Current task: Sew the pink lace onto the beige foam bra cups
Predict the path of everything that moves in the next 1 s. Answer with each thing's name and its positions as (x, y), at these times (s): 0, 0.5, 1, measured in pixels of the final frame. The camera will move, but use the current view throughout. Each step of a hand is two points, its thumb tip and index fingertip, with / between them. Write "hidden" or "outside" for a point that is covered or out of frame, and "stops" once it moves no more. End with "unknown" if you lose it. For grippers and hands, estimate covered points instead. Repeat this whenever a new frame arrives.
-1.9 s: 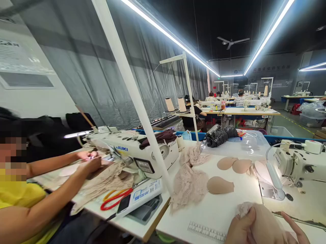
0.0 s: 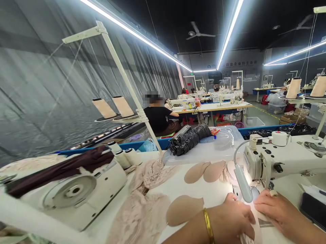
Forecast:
pink lace bra cup piece: (254, 224) (256, 218) (257, 218)
left hand: outside (250, 241)/(249, 239) outside/(248, 237)
right hand: (262, 210)/(254, 215) (265, 203)/(253, 202) (265, 204)/(253, 201)

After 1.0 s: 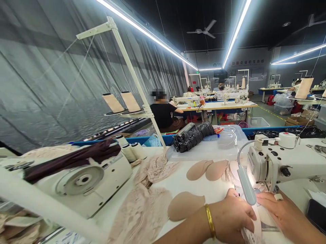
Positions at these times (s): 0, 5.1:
pink lace bra cup piece: (259, 220) (260, 205)
right hand: (268, 207)/(255, 203) (268, 200)/(261, 197)

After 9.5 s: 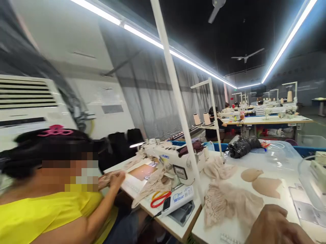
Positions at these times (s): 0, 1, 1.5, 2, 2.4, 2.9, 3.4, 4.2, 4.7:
pink lace bra cup piece: hidden (257, 232) (264, 220) (272, 204) (285, 242) (233, 190) stops
pink lace bra cup piece: hidden hidden hidden hidden (279, 207) (282, 223) (279, 231) (287, 233) (291, 237)
metal thread snips: hidden hidden outside outside (315, 243) outside outside stops
left hand: (287, 240)/(281, 220) (239, 207)/(244, 200) outside (282, 207)/(281, 203) outside/(309, 240) (240, 182)/(244, 175) (266, 229)/(269, 227) (275, 203)/(271, 199) (264, 193)/(264, 190)

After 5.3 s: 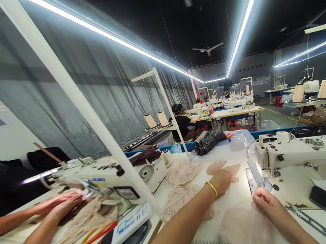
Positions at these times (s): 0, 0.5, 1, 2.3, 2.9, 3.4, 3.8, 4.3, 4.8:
pink lace bra cup piece: (246, 226) (244, 223) (243, 215) (251, 224) (242, 197) (237, 185) stops
left hand: (231, 186)/(231, 179) (232, 185)/(232, 178) (230, 176)/(229, 170) (245, 216)/(242, 212) (232, 197)/(231, 199) (251, 208)/(251, 209) (256, 200)/(253, 204) (257, 198)/(253, 201) (258, 198)/(258, 200)

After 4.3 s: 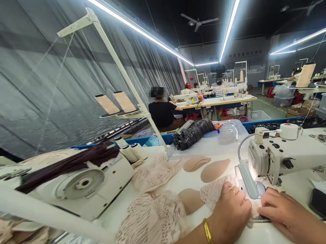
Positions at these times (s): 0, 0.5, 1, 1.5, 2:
pink lace bra cup piece: (222, 192) (222, 193) (221, 193) (224, 188) (225, 184)
left hand: (248, 209)/(243, 214) (251, 210)/(250, 212) (250, 210)/(250, 212) (250, 200)/(246, 203) (249, 192)/(248, 194)
right hand: (272, 213)/(264, 223) (270, 215)/(261, 222) (272, 216)/(259, 220) (268, 205)/(257, 206) (266, 200)/(258, 202)

